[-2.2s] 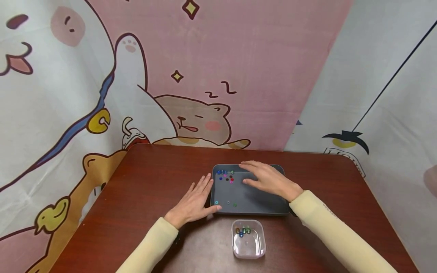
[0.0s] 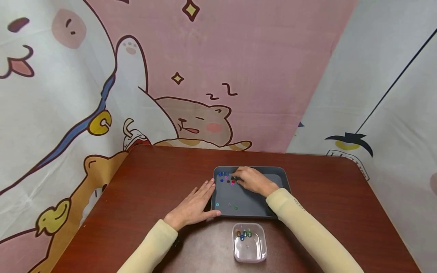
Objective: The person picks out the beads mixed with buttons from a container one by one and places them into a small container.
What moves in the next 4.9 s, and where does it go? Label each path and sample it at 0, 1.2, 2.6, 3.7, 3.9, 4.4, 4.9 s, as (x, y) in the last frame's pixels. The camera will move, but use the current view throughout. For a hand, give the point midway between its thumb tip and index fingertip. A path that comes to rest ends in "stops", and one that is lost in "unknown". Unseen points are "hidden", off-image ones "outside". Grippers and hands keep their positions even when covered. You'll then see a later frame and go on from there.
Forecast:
green glass bead: (233, 175) (239, 170) (265, 200) (259, 237) (258, 239) (253, 245) (248, 239)
right hand: (239, 179) (242, 173) (269, 204) (262, 241) (261, 242) (259, 243) (259, 220)

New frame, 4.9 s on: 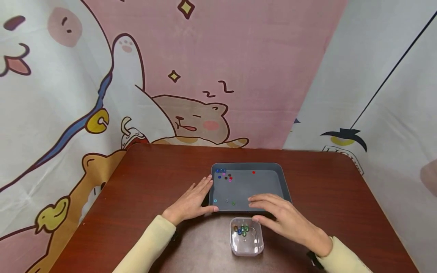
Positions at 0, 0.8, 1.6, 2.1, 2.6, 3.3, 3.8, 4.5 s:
right hand: (256, 214) (236, 179) (226, 174) (226, 174) (227, 174) (228, 176) (229, 176) (233, 170)

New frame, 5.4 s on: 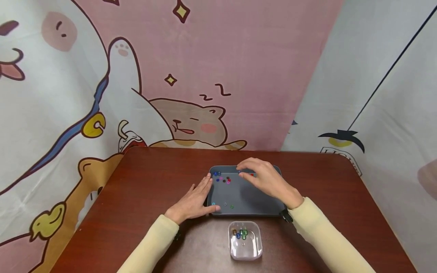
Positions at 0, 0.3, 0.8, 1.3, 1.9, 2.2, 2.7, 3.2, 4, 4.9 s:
blue glass bead: (239, 171) (240, 178) (245, 194) (246, 218) (249, 242) (248, 247) (245, 248) (232, 237) stops
right hand: (242, 174) (244, 181) (249, 196) (249, 221) (252, 246) (252, 251) (249, 248) (245, 209) (229, 181) (222, 180)

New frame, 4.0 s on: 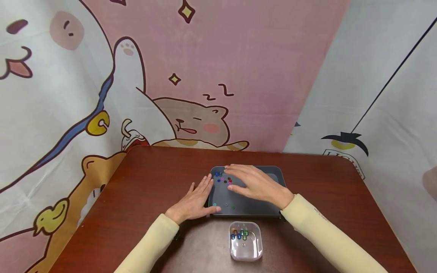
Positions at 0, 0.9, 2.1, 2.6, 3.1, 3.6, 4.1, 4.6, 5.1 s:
blue glass bead: (220, 174) (220, 174) (219, 174) (221, 175) (224, 177) (227, 176) (233, 171) (243, 176) (250, 191)
right hand: (231, 180) (224, 180) (224, 178) (227, 179) (228, 180) (230, 177) (237, 174) (247, 179) (255, 195)

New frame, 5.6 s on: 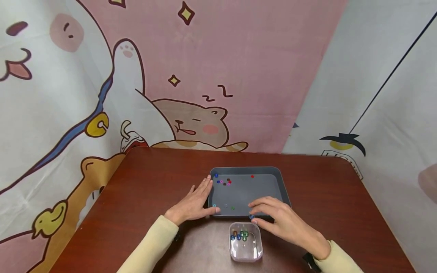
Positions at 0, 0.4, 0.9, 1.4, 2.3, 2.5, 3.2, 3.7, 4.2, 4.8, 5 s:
blue glass bead: (251, 217) (251, 231) (250, 241) (248, 244) (250, 233) stops
right hand: (256, 220) (256, 234) (254, 244) (254, 247) (244, 201) (238, 193) (223, 185) (221, 181) stops

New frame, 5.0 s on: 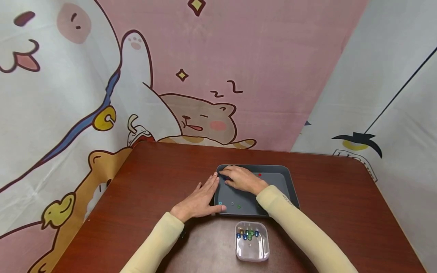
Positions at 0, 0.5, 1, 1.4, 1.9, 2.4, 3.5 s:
blue glass bead: (222, 174) (222, 173) (223, 176) (233, 173) (248, 173) (257, 185) (263, 228)
right hand: (226, 178) (226, 177) (227, 179) (236, 175) (252, 175) (262, 187) (266, 231)

